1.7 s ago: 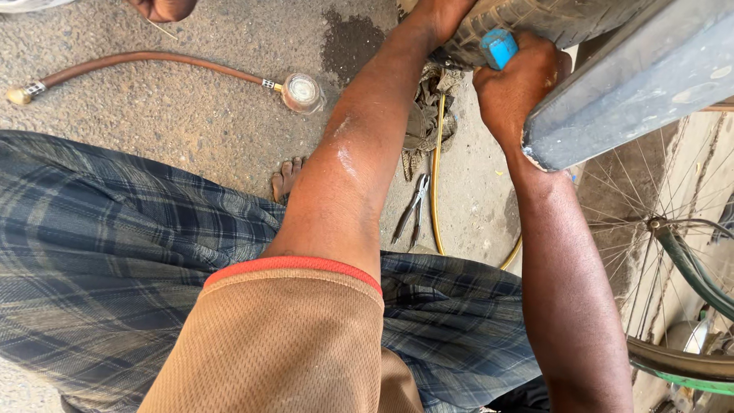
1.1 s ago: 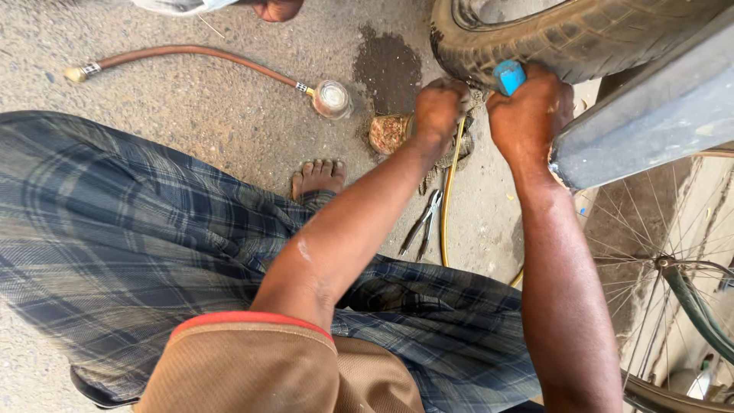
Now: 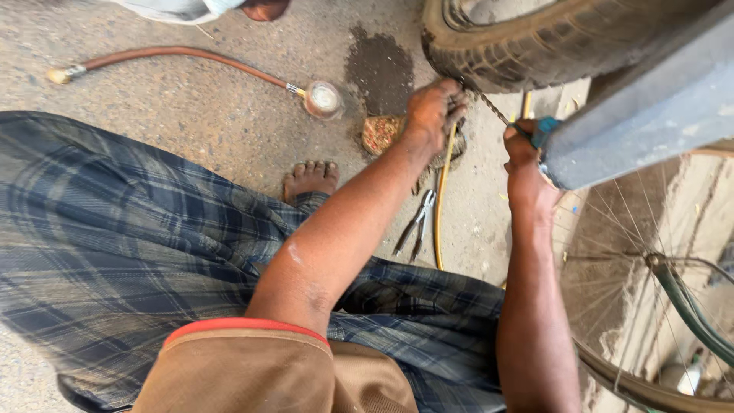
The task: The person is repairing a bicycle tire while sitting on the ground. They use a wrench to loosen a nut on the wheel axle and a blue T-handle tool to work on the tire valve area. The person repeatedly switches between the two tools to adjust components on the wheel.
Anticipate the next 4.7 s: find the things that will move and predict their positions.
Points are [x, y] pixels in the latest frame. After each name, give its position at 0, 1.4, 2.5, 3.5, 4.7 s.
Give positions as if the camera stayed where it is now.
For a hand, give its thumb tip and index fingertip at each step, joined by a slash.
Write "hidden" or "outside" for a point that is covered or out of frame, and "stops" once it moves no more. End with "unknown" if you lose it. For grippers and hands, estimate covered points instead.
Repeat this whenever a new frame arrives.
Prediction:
blue T-handle reamer tool: [532, 134] [449, 193] [449, 193] hidden [468, 189]
metal pliers with dark handles: [419, 220] [510, 173] [462, 152] [462, 151] [395, 217]
left hand: [455, 90]/[459, 91] [450, 98]/[442, 31] [474, 111]/[454, 45] [457, 88]/[457, 48] [480, 85]/[469, 25]
right hand: [512, 134]/[519, 131] [525, 181]/[516, 179] [442, 195]/[451, 160] [443, 176]/[443, 169] [468, 194]/[475, 200]

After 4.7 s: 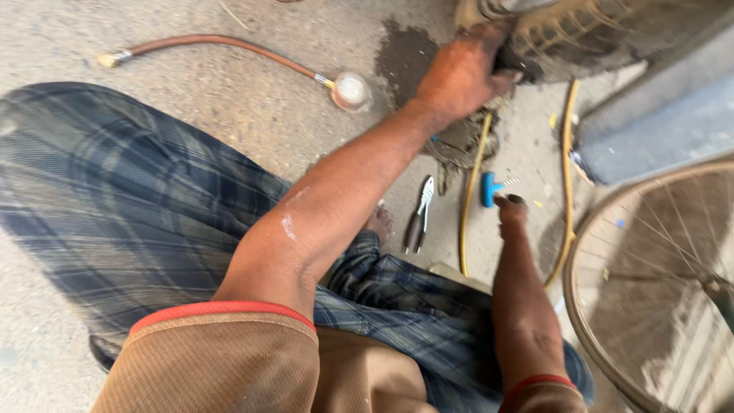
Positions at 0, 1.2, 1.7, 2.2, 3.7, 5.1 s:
blue T-handle reamer tool: [492, 189] [541, 167] [509, 173] [487, 184] [493, 171] [544, 71]
left hand: [514, 77]/[505, 15] [514, 104]/[512, 12] [512, 78]/[515, 19] outside/[585, 33] outside/[562, 30] [556, 18]/[541, 25]
right hand: [492, 194]/[499, 201] [522, 161]/[543, 140] [511, 159]/[529, 139] [491, 175]/[518, 148] [502, 148]/[514, 137] [542, 90]/[557, 78]

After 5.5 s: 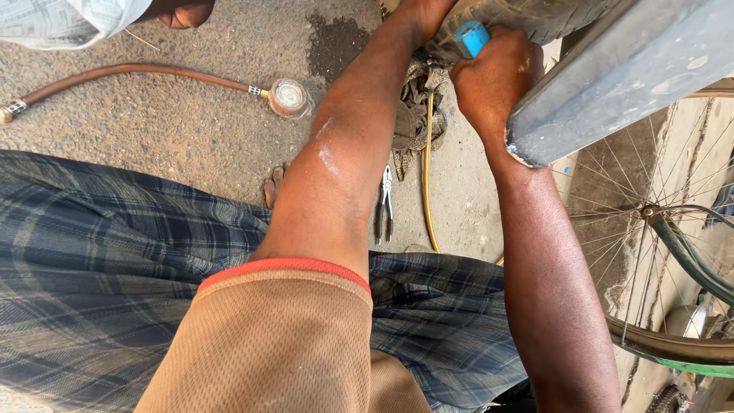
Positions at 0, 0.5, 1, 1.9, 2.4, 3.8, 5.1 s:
blue T-handle reamer tool: [471, 39] [444, 25] [419, 38] [395, 58] [458, 126] [372, 192] [372, 192]
metal pliers with dark handles: [384, 202] [384, 202] [384, 202] [384, 202] [384, 202] [457, 143] [406, 122]
left hand: outside outside [399, 62]/[405, 66] [415, 60]/[421, 62] [415, 57]/[420, 56] [422, 61]/[425, 59] [414, 76]/[421, 76]
right hand: [465, 61]/[476, 46] [464, 58]/[474, 54] [459, 59]/[469, 56] [446, 68]/[454, 58] [480, 112]/[485, 108] [459, 167]/[459, 172] [405, 149]/[407, 143]

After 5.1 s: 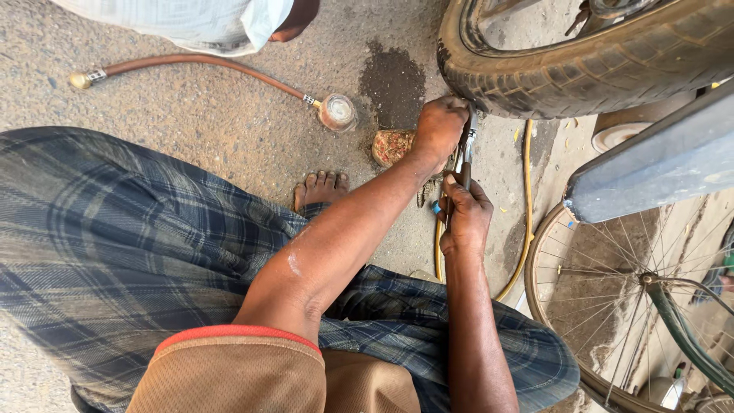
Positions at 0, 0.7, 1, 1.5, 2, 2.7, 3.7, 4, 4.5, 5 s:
blue T-handle reamer tool: [437, 208] [437, 208] [437, 208] [437, 208] [437, 208] [532, 189] [523, 237] [517, 234] [503, 207] [510, 167]
metal pliers with dark handles: [464, 155] [463, 151] [461, 149] [462, 141] [449, 206] [424, 209] stops
left hand: [465, 114]/[471, 115] [477, 62]/[476, 87] [474, 62]/[475, 85] [469, 74]/[472, 93] [482, 101]/[498, 40] [491, 115]/[513, 42] [495, 128]/[513, 37] [496, 126]/[513, 38] [472, 62]/[460, 48] [477, 52]/[482, 70]
right hand: [448, 178]/[448, 173] [439, 179]/[445, 162] [438, 178]/[444, 163] [429, 171]/[433, 174] [445, 216]/[447, 217] [503, 198]/[501, 196] [474, 195]/[499, 161] [469, 194]/[498, 160] [446, 181]/[492, 157] [466, 183]/[490, 161]

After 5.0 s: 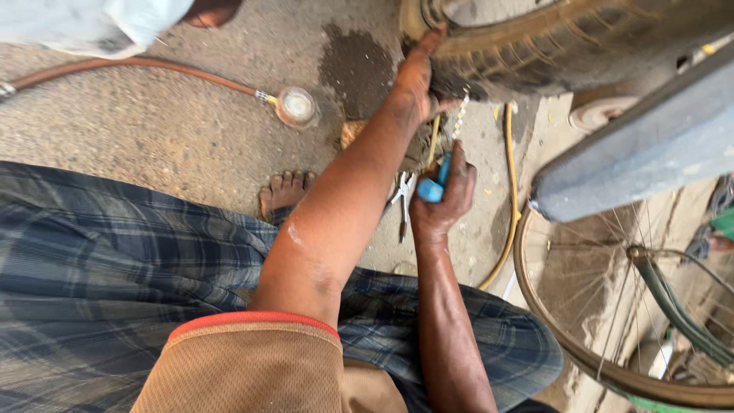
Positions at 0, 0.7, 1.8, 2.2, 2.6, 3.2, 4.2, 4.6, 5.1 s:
blue T-handle reamer tool: [435, 185] [525, 172] [511, 84] [483, 145] [449, 174] [452, 177] [460, 151] [513, 101] [524, 105]
left hand: [439, 25]/[448, 44] [438, 17]/[441, 35] [422, 30]/[441, 41] [429, 25]/[444, 37] [435, 27]/[446, 45] [437, 31]/[441, 51] [431, 35]/[436, 54] [431, 32]/[449, 43] [435, 37]/[450, 50]
right hand: [438, 170]/[460, 145] [491, 156]/[505, 135] [482, 115]/[499, 109] [465, 142]/[482, 131] [444, 159]/[463, 144] [448, 163]/[469, 148] [459, 142]/[471, 134] [488, 108]/[503, 104] [496, 100]/[514, 99]

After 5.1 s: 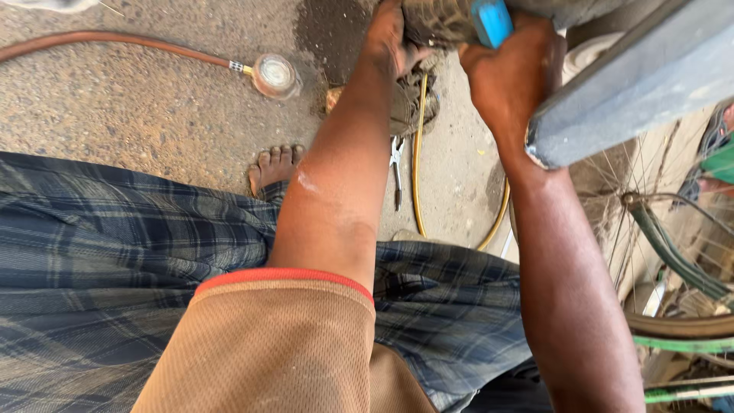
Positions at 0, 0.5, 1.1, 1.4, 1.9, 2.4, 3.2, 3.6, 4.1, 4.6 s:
blue T-handle reamer tool: [491, 21] [484, 30] [449, 15] [430, 12] [434, 27] [427, 7] [470, 6] outside [447, 11] [438, 16]
metal pliers with dark handles: [396, 164] [396, 164] [396, 164] [396, 164] [396, 164] [394, 158] [418, 129] [428, 108] [425, 108] [427, 119]
left hand: outside [407, 1]/[414, 9] [394, 4]/[401, 11] [441, 26]/[434, 15] outside outside outside outside outside outside
right hand: [470, 44]/[489, 41] [465, 41]/[487, 31] [435, 45]/[461, 35] [435, 34]/[453, 38] [453, 123]/[445, 114] [377, 169]/[385, 176] [405, 174]/[400, 126] [412, 144]/[422, 105] [408, 137]/[418, 106] [402, 120]/[411, 119]

